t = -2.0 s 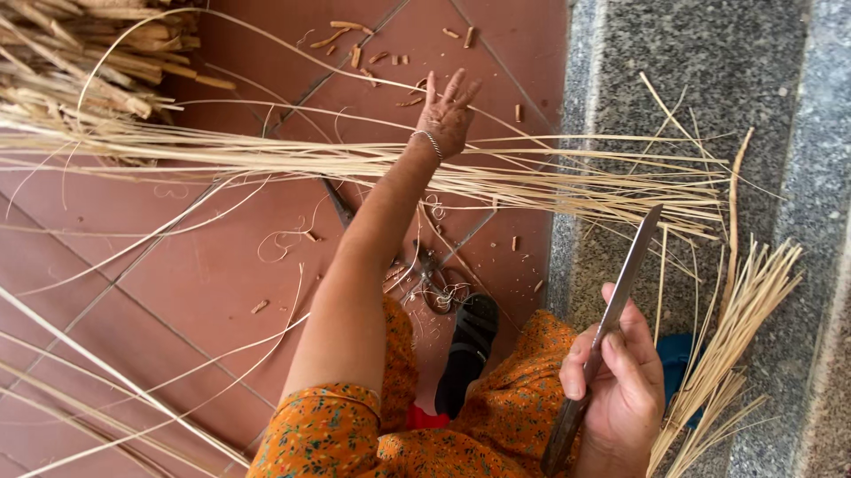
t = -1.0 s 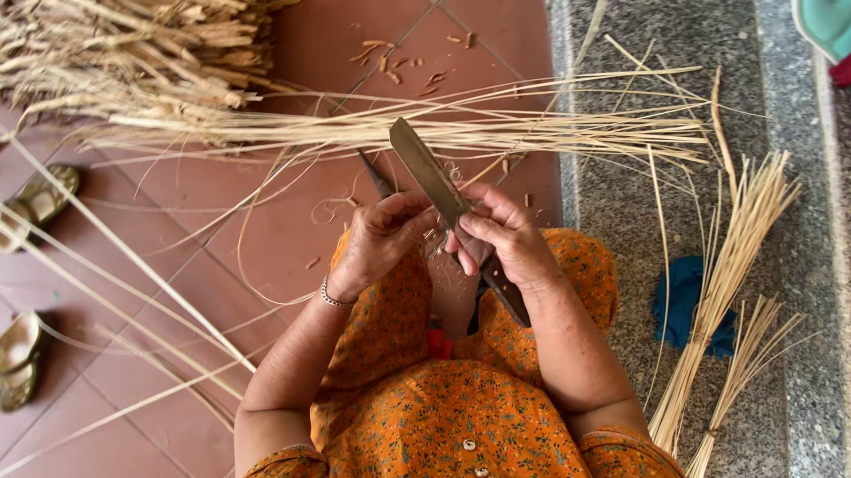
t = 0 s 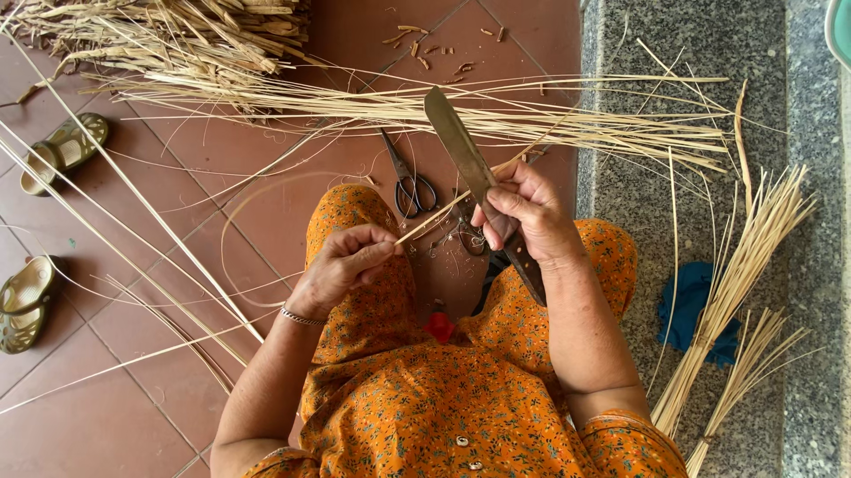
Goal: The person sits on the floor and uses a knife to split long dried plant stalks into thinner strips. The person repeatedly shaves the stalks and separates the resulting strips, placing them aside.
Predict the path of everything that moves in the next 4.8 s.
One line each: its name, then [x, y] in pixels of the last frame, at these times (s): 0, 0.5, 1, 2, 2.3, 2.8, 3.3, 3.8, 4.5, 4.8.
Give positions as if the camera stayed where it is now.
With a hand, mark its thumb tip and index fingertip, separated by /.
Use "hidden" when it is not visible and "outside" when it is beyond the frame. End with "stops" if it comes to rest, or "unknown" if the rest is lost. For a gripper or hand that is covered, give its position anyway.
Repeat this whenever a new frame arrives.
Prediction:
large knife with a dark wooden handle: [488, 195] [521, 182] [491, 194] [618, 153] [446, 226] [540, 155] [434, 242] [455, 215] [443, 229] [466, 211]
long thin pale plant strip: [419, 230] [392, 238] [407, 231] [331, 222] [412, 202] [389, 242] [422, 215] [419, 231] [438, 202] [425, 228]
left hand: [390, 245]/[397, 253] [347, 266]/[355, 270] [383, 252]/[383, 243] [315, 242]/[321, 240] [398, 216]/[404, 216] [370, 253]/[379, 252] [407, 229]/[419, 232] [399, 246]/[409, 257] [418, 232]/[425, 228] [407, 246]/[412, 251]
right hand: [490, 193]/[483, 186] [523, 176]/[522, 172] [498, 187]/[496, 181] [611, 146]/[606, 141] [461, 222]/[442, 190] [542, 155]/[536, 140] [436, 232]/[421, 218] [459, 209]/[450, 196] [447, 223]/[442, 212] [467, 207]/[464, 197]

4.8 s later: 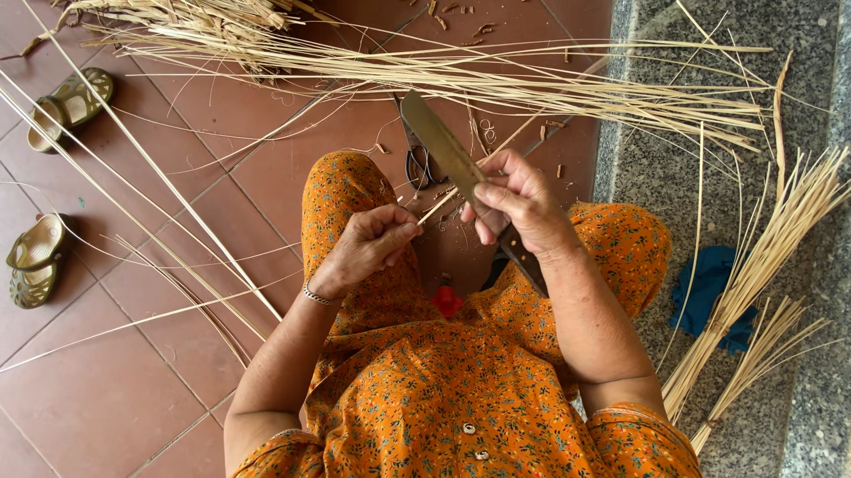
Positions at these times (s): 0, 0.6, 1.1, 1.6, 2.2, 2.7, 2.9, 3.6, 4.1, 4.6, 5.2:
large knife with a dark wooden handle: [476, 193] [503, 175] [473, 198] [504, 175] [538, 160] [522, 164] [530, 156] [539, 181] [441, 211] [446, 180] [434, 190]
long thin pale plant strip: [432, 210] [400, 229] [450, 198] [430, 208] [454, 182] [449, 169] [443, 163] [470, 143] [466, 157] [465, 141] [471, 134]
left hand: [413, 228]/[418, 233] [370, 252]/[373, 258] [439, 207]/[443, 195] [412, 219]/[413, 214] [399, 232]/[403, 218] [333, 200]/[354, 189] [309, 199]/[329, 192] [454, 167]/[464, 153] [409, 217]/[423, 217] [334, 258]/[349, 255] [356, 246]/[361, 224]
right hand: [478, 188]/[475, 177] [508, 169]/[507, 156] [476, 189]/[476, 177] [510, 170]/[511, 156] [540, 150]/[545, 141] [523, 156]/[529, 146] [533, 150]/[534, 137] [547, 181]/[529, 133] [447, 206]/[431, 189] [452, 180]/[443, 165] [440, 186]/[433, 175]

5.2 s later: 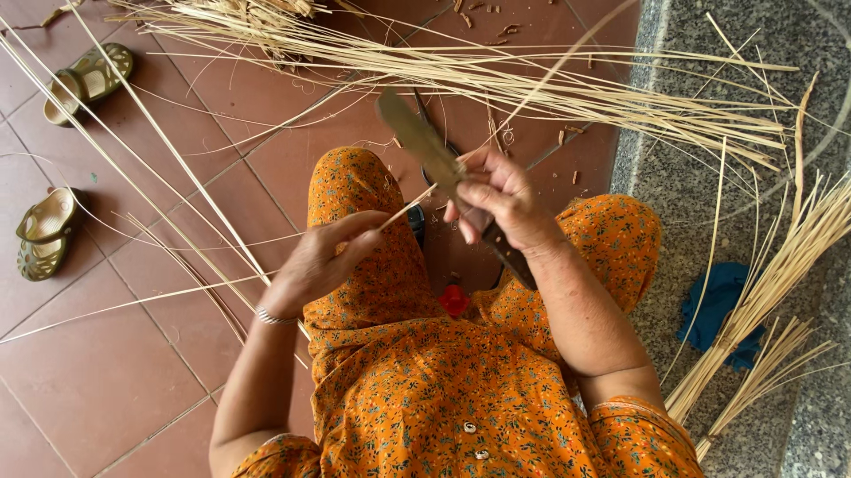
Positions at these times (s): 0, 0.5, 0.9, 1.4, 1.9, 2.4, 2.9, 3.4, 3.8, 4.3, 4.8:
large knife with a dark wooden handle: [457, 187] [480, 176] [483, 170] [464, 191] [455, 202] [480, 178] [461, 197] [480, 180] [491, 171] [504, 167] [540, 153]
long thin pale plant strip: [499, 133] [508, 136] [500, 138] [480, 152] [462, 169] [444, 192] [430, 208] [438, 208] [449, 199] [452, 204] [436, 208]
left hand: [374, 239]/[380, 217] [407, 220]/[414, 226] [406, 208]/[415, 214] [413, 206]/[410, 199] [417, 207]/[419, 200] [397, 232]/[405, 230] [407, 235]/[410, 224] [401, 246]/[405, 256] [390, 255]/[395, 261] [387, 261]/[388, 265] [331, 276]/[333, 275]
right hand: [464, 183]/[457, 172] [483, 177]/[478, 162] [490, 174]/[483, 149] [468, 190]/[457, 165] [459, 200]/[447, 180] [487, 176]/[482, 163] [466, 193]/[461, 182] [484, 177]/[479, 165] [494, 166]/[493, 154] [511, 163]/[510, 150] [547, 147]/[548, 134]

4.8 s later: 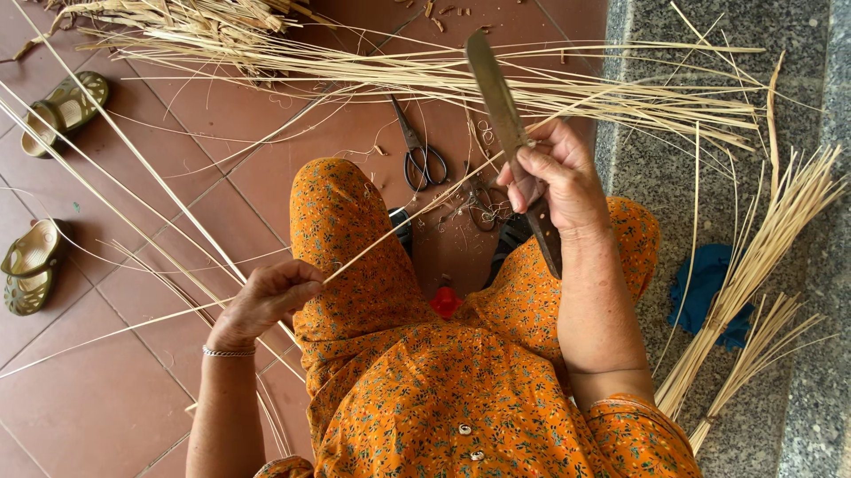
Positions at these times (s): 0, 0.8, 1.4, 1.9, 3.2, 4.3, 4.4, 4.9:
large knife with a dark wooden handle: [516, 154] [464, 206] [469, 197] [529, 160] [455, 212] [467, 202] stops
long thin pale plant strip: [419, 214] [400, 187] [400, 188] [388, 172] [400, 200] [421, 213] stops
left hand: [319, 288]/[322, 287] [349, 242]/[354, 249] [350, 242]/[356, 248] [344, 232]/[349, 237] [373, 230]/[378, 232] [352, 276]/[352, 267] [361, 282]/[363, 266] [391, 249]/[399, 241]
right hand: [522, 148]/[523, 136] [468, 198]/[448, 171] [470, 190]/[455, 162] [523, 157]/[512, 130] [468, 203]/[450, 165] [471, 198]/[446, 162] [467, 202]/[442, 166] [468, 203]/[451, 179]

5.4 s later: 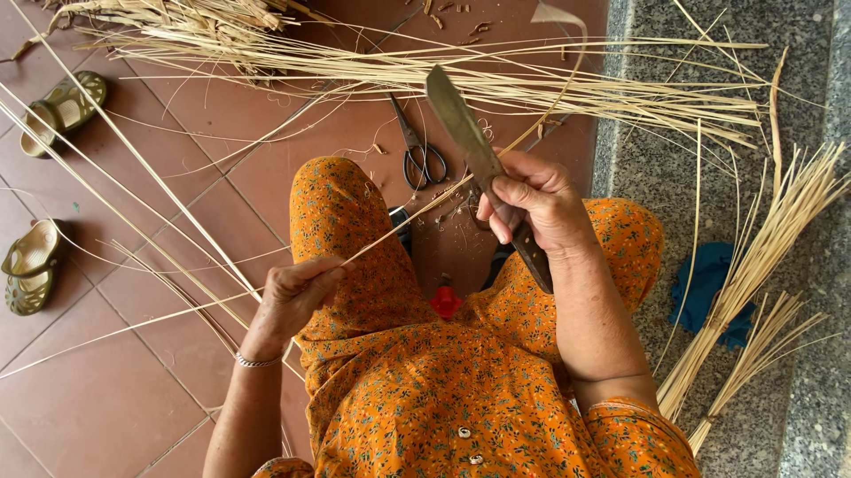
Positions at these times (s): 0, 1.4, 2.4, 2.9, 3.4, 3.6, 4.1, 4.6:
large knife with a dark wooden handle: [491, 178] [495, 175] [547, 157] [648, 140] [659, 162] [660, 174] [634, 159] [618, 137]
long thin pale plant strip: [419, 214] [426, 211] [387, 228] [205, 207] [165, 310] [152, 344] [123, 417] [165, 399]
left hand: [338, 276]/[347, 266] [390, 251]/[395, 252] [279, 279]/[288, 276] [169, 258]/[173, 257] unknown
right hand: [500, 182]/[481, 154] [497, 178]/[490, 159] [556, 152]/[557, 135] [661, 124]/[667, 109] [655, 132]/[657, 135] [651, 153]/[665, 151] [645, 127]/[637, 140] [626, 129]/[658, 90]

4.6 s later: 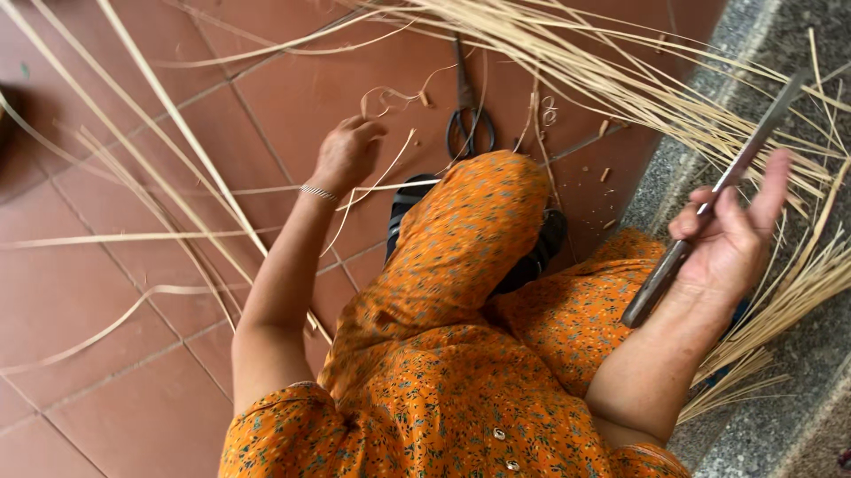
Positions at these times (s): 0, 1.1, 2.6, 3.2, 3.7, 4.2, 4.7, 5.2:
large knife with a dark wooden handle: [715, 197] [711, 186] [568, 181] [626, 164] [648, 160] [567, 183] [650, 166] [607, 173]
long thin pale plant strip: hidden outside [572, 153] [563, 164] [548, 159] [533, 163] [510, 173] [467, 164]
left hand: [375, 140]/[382, 136] outside [517, 174]/[516, 169] [462, 194]/[464, 187] [400, 187]/[401, 180] [524, 170]/[524, 162] [445, 186]/[449, 180] [526, 217]/[530, 188]
right hand: [732, 192]/[780, 161] [727, 183]/[750, 138] [577, 171]/[568, 164] [636, 157]/[623, 152] [651, 154]/[643, 153] [577, 172]/[570, 167] [661, 158]/[655, 157] [616, 160]/[612, 159]

